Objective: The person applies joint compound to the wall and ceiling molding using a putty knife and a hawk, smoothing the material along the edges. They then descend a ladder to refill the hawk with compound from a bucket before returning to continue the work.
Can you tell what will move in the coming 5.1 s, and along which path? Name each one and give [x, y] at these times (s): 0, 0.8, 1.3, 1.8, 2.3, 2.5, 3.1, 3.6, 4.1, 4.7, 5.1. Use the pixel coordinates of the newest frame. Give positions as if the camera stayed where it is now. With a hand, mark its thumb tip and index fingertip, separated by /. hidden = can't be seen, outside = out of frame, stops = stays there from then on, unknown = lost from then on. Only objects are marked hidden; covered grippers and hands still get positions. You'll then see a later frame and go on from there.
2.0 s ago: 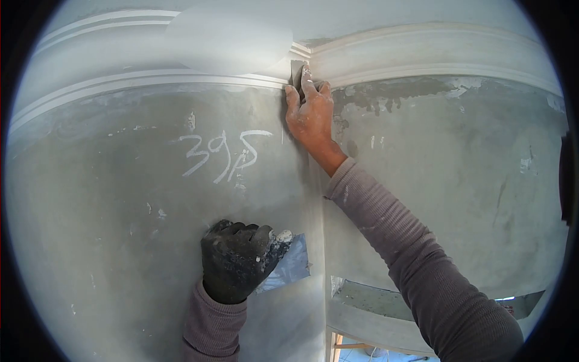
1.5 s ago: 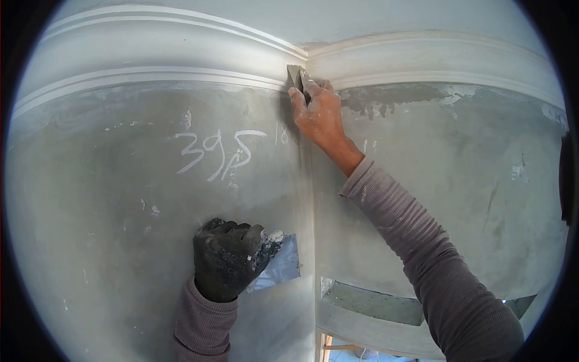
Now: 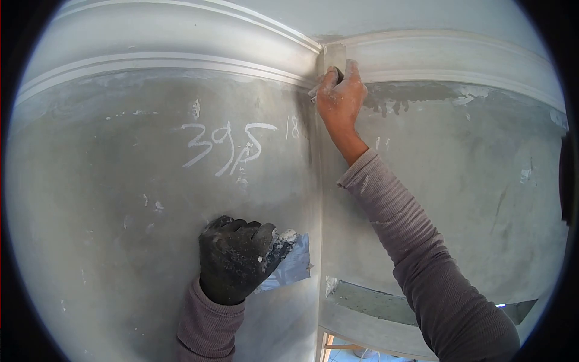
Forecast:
small metal putty knife: [335, 62] [338, 62] [342, 58] [335, 57] [480, 55] hidden outside hidden hidden outside outside
wide steel scraper blade: [284, 262] [283, 263] [283, 262] [288, 264] [291, 268] [292, 263] outside outside outside outside [192, 254]
left hand: [282, 234]/[266, 236] [284, 235]/[268, 233] [282, 234]/[264, 239] [284, 234]/[266, 239] [283, 238]/[269, 235] [277, 233]/[266, 231] outside outside outside outside [177, 206]/[165, 197]
right hand: [330, 70]/[336, 72] [335, 70]/[340, 73] [336, 68]/[343, 65] [335, 68]/[343, 65] [478, 62]/[486, 57] unknown

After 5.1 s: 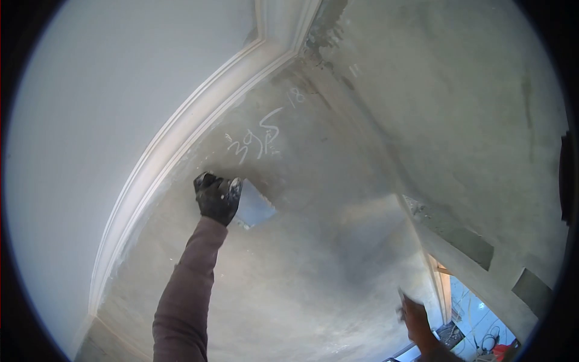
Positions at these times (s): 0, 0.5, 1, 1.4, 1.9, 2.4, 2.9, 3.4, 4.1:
small metal putty knife: [403, 299] [279, 66] [272, 55] [273, 55] [275, 58] [279, 59] [288, 65] stops
right hand: [403, 301]/[398, 294] [278, 82]/[281, 65] [270, 70]/[272, 54] [274, 69]/[275, 55] [275, 71]/[277, 57] [279, 74]/[282, 60] [289, 79]/[291, 64] stops

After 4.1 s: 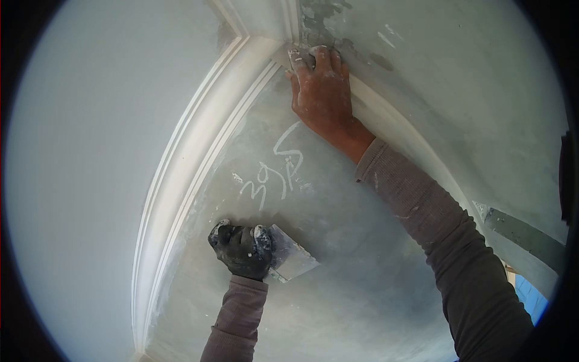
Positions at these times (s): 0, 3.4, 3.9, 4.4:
small metal putty knife: [289, 58] hidden hidden [276, 81]
wide steel scraper blade: [289, 254] hidden hidden [299, 242]

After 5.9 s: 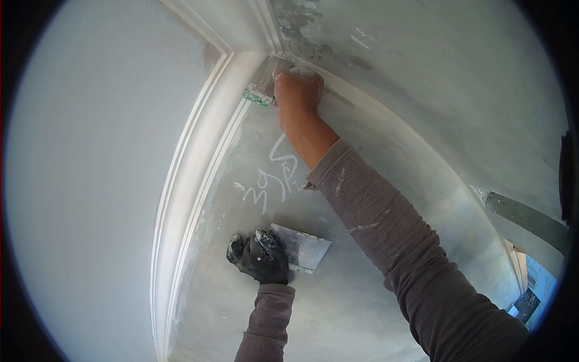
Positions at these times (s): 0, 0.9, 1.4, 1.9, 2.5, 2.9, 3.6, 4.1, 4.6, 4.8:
small metal putty knife: [270, 80] [270, 78] [269, 82] [297, 85] [283, 55] [283, 55] [282, 55] [273, 31] [482, 348] [508, 341]
wide steel scraper blade: [299, 249] [300, 248] [300, 248] [302, 247] [297, 248] [299, 248] [299, 248] [298, 248] [349, 276] [442, 360]
left hand: [261, 234]/[262, 235] [263, 233]/[259, 231] [263, 232]/[260, 231] [261, 233]/[259, 232] [259, 232]/[259, 235] [259, 232]/[259, 233] [260, 233]/[259, 233] [259, 233]/[258, 234] [315, 275]/[320, 276] [419, 353]/[431, 349]
right hand: [274, 74]/[289, 74] [280, 74]/[291, 76] [278, 73]/[299, 72] [297, 77]/[303, 68] [297, 67]/[291, 52] [296, 66]/[292, 55] [293, 69]/[290, 60] [285, 47]/[283, 39] [476, 355]/[485, 339] unknown

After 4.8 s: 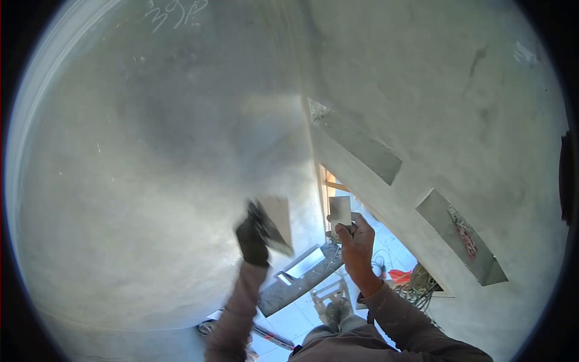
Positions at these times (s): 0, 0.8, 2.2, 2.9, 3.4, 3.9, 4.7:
small metal putty knife: [340, 214] [327, 280] [325, 291] [370, 298] hidden hidden outside
wide steel scraper blade: [274, 224] [294, 275] [313, 276] hidden hidden [387, 320] [380, 330]
left hand: [250, 211]/[261, 211] [263, 266]/[268, 280] [331, 281]/[327, 282] [402, 283]/[398, 279] [425, 328]/[425, 323] [389, 315]/[387, 317] [391, 330]/[386, 329]
right hand: [336, 228]/[336, 217] [332, 283]/[332, 282] [330, 292]/[328, 284] [364, 306]/[370, 303] [417, 331]/[416, 328] outside outside

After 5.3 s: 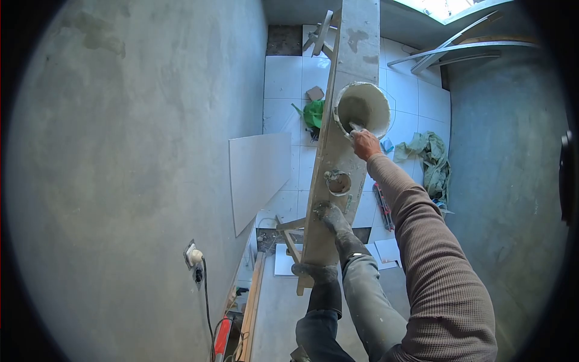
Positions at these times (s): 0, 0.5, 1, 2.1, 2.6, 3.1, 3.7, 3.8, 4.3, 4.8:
plaster-stained paintbrush: [354, 129] [366, 125] [375, 125] [380, 126] [344, 346] hidden hidden hidden hidden hidden
left hand: [273, 312]/[277, 307] [269, 305]/[274, 300] [265, 301]/[270, 295] [255, 308]/[261, 302] unknown
right hand: [356, 142]/[353, 135] [375, 120]/[377, 121] [376, 124]/[379, 128] [377, 143]/[379, 140] unknown

